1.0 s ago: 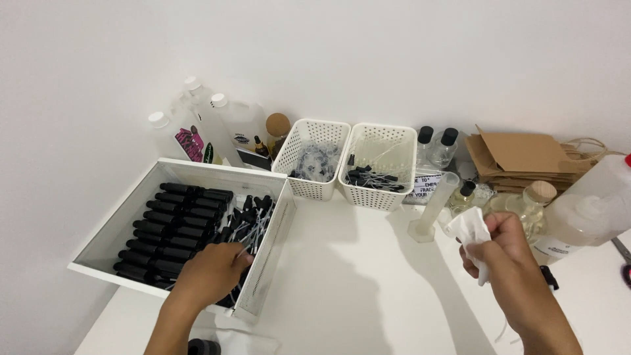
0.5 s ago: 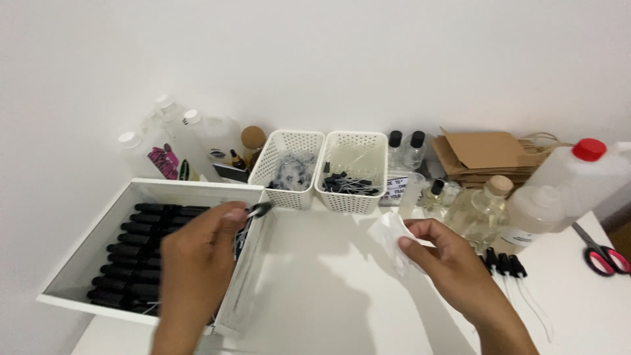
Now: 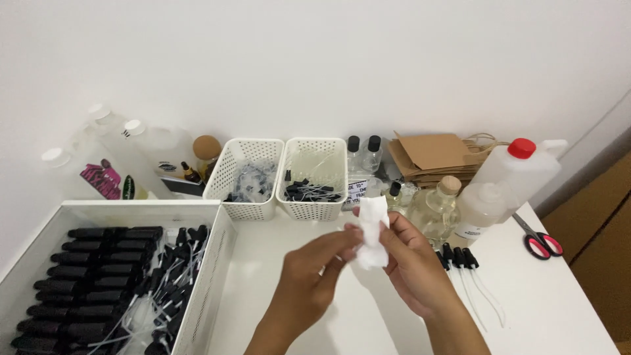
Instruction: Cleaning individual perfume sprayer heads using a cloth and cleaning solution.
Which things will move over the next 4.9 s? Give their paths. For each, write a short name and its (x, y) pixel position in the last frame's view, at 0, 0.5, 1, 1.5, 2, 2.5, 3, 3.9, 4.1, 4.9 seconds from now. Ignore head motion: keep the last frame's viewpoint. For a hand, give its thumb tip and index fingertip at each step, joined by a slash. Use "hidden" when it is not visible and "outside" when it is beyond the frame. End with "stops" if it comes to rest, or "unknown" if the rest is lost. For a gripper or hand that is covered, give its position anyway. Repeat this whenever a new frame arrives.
white wiping cloth: (371, 232) (361, 230) (338, 262) (350, 236) (335, 240) (344, 263) (342, 270) (333, 268) (333, 268) (379, 240)
black sprayer head with dip tube: (299, 214) (363, 200) (327, 225) (315, 216) (312, 214) (332, 223) (306, 207) (326, 220) (319, 212) (328, 221)
left hand: (344, 254)/(359, 237) (349, 322)/(364, 269) (331, 235)/(338, 229) (317, 227)/(328, 216) (315, 221)/(326, 218) (331, 230)/(341, 223) (302, 213)/(319, 204) (323, 224)/(336, 221) (315, 215)/(327, 216) (329, 230)/(338, 225)
right hand: (377, 224)/(361, 210) (369, 230)/(371, 238) (345, 253)/(347, 252) (356, 233)/(362, 238) (347, 245)/(349, 246) (353, 242)/(341, 235) (343, 252)/(349, 266) (341, 249)/(344, 265) (339, 253)/(344, 270) (389, 226)/(391, 242)

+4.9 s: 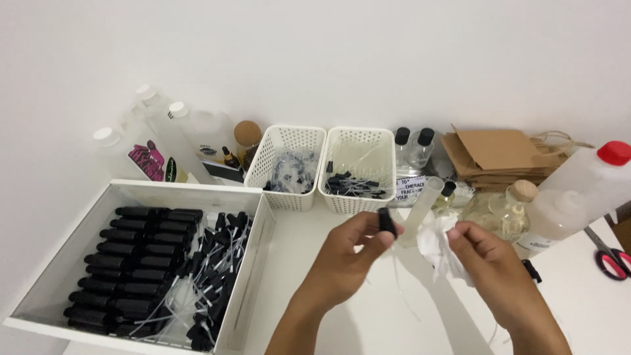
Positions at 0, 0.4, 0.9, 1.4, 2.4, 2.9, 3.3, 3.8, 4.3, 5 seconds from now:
white wiping cloth: (438, 247) (417, 241) (403, 251) (409, 253) (416, 247) (416, 259) (428, 243) (408, 253) (443, 239) (371, 284)
black sprayer head with dip tube: (387, 223) (396, 239) (384, 251) (384, 247) (386, 249) (400, 253) (408, 251) (393, 252) (393, 222) (336, 195)
left hand: (390, 234)/(398, 228) (402, 251)/(391, 246) (391, 260)/(376, 261) (387, 256)/(381, 254) (387, 258)/(379, 258) (397, 263)/(392, 263) (407, 258)/(395, 251) (397, 260)/(391, 254) (390, 230)/(390, 223) (329, 201)/(347, 198)
right hand: (451, 232)/(451, 249) (424, 235)/(413, 232) (403, 248)/(406, 262) (404, 242)/(409, 261) (413, 238)/(417, 245) (413, 245)/(421, 275) (428, 229)/(435, 261) (411, 240)/(423, 273) (458, 222)/(428, 232) (371, 265)/(366, 294)

